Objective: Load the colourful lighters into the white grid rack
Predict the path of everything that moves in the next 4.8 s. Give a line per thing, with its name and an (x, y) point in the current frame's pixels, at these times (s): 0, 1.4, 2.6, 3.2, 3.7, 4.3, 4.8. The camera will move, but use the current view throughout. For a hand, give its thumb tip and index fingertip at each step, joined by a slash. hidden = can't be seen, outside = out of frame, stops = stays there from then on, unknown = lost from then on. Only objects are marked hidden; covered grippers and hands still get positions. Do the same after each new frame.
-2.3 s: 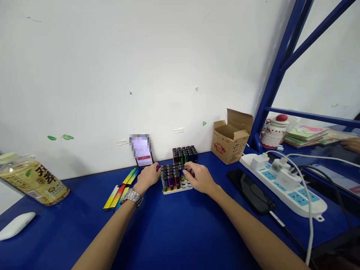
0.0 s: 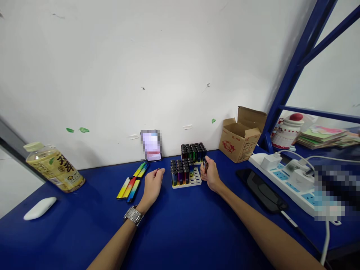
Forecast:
magenta-yellow lighter: (156, 173) (156, 172) (197, 170) (194, 177) stops
dark-edged colourful lighter: (205, 164) (197, 173) hidden hidden hidden hidden hidden
yellow lighter: (123, 188) (123, 188) (123, 188) hidden hidden (167, 181) (173, 184)
red-yellow lighter: (129, 187) (129, 187) (129, 187) hidden hidden hidden (165, 175)
left hand: (164, 167)/(159, 178) (163, 164)/(161, 176) (153, 169)/(148, 169) unknown
right hand: (204, 157)/(205, 172) (196, 164)/(201, 175) (202, 157)/(201, 162) (193, 169)/(193, 169) (194, 166)/(194, 167) (192, 171)/(191, 168) (174, 187)/(181, 186)

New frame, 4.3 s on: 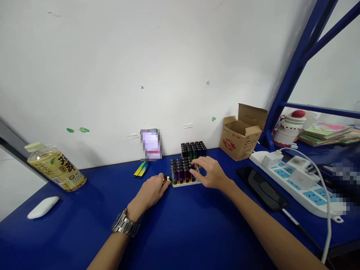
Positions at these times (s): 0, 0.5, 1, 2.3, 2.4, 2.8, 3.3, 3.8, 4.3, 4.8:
yellow lighter: (166, 180) (172, 183) (210, 154) (200, 161) (199, 161) (200, 161) (196, 163) stops
red-yellow lighter: hidden (164, 174) (153, 174) (155, 174) (156, 173) (156, 174) (157, 174) (176, 180) (209, 160) (209, 160)
blue-yellow lighter: hidden hidden (154, 177) hidden hidden hidden hidden (176, 187) (151, 170) (156, 166)
left hand: (169, 180)/(164, 185) (174, 169)/(171, 172) (164, 164)/(163, 170) (164, 166)/(160, 176) (164, 166)/(160, 176) (166, 167)/(162, 172) (166, 168)/(162, 170) (181, 183)/(173, 170) (159, 166)/(157, 171) (159, 163)/(150, 170)
right hand: (192, 170)/(191, 167) (174, 186)/(180, 185) (205, 158)/(207, 160) (199, 157)/(194, 159) (200, 157)/(194, 158) (202, 156)/(200, 162) (196, 161)/(196, 165) (181, 176)/(176, 174) (209, 150)/(209, 155) (201, 154)/(208, 165)

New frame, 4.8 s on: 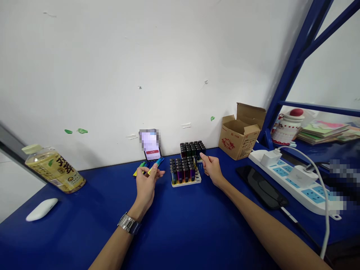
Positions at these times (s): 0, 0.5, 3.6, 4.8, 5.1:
red-yellow lighter: (208, 160) (208, 160) (202, 164) (198, 167) hidden
blue-yellow lighter: (155, 167) (155, 166) hidden (167, 176) (174, 179)
left hand: (158, 163)/(149, 170) (157, 165)/(158, 168) unknown
right hand: (200, 154)/(207, 165) (202, 159)/(208, 166) (201, 153)/(200, 155) (193, 165)/(192, 161) (179, 178)/(180, 176)

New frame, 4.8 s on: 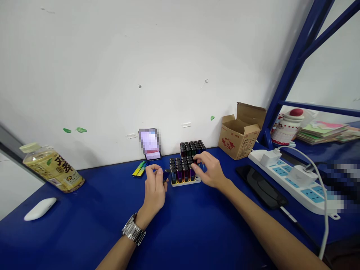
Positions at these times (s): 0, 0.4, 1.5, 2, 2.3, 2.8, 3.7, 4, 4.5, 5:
blue-yellow lighter: (166, 175) (174, 178) (197, 166) (197, 168) hidden hidden hidden hidden hidden hidden
blue-yellow lighter: (142, 169) (142, 169) (154, 172) (167, 170) (178, 168) (186, 166) (208, 161) (208, 162) (206, 161) (204, 168)
green-yellow lighter: (138, 168) (138, 168) hidden (156, 165) (169, 171) (173, 175) (153, 174) stops
left hand: (160, 168)/(161, 171) (169, 174)/(168, 173) (152, 176)/(152, 172) (157, 169)/(159, 165) (176, 171)/(178, 169) (178, 176)/(180, 165) (150, 162)/(157, 176) (153, 166)/(155, 180) (152, 166)/(156, 180) (153, 163)/(159, 178)
right hand: (193, 165)/(192, 160) (179, 177)/(180, 176) (198, 160)/(196, 162) (197, 162)/(196, 160) (185, 171)/(180, 167) (189, 166)/(184, 165) (207, 149)/(206, 165) (207, 152)/(208, 165) (206, 154)/(207, 165) (200, 160)/(202, 164)

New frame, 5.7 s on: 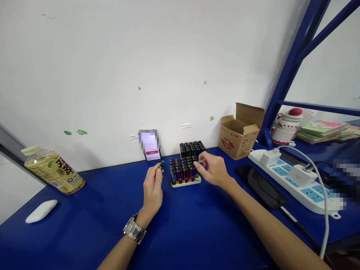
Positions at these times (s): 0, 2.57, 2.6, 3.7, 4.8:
white grid rack: (185, 181) (177, 179) stops
green-yellow lighter: (161, 167) (188, 172) stops
bunch of blue-yellow lighters: (173, 175) (165, 173) (165, 173) (158, 175) (150, 178)
bunch of magenta-yellow lighters: (178, 175) (170, 173) stops

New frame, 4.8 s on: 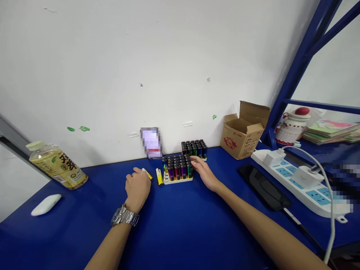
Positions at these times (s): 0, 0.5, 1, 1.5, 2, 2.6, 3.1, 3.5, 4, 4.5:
bunch of blue-yellow lighters: (151, 175) (151, 172) (152, 167) (150, 175) stops
bunch of magenta-yellow lighters: (171, 172) (171, 172) (171, 172) (171, 172) (171, 172) (169, 171) (132, 172) (135, 171) (141, 173) (141, 173)
left hand: (147, 170)/(138, 169) (161, 168)/(161, 159) (149, 156)/(147, 150) (147, 167)/(140, 163) (165, 169)/(164, 169) (172, 170)/(169, 167) (135, 170)/(131, 173) (136, 168)/(127, 169) (154, 170)/(145, 164) (168, 167)/(166, 157)

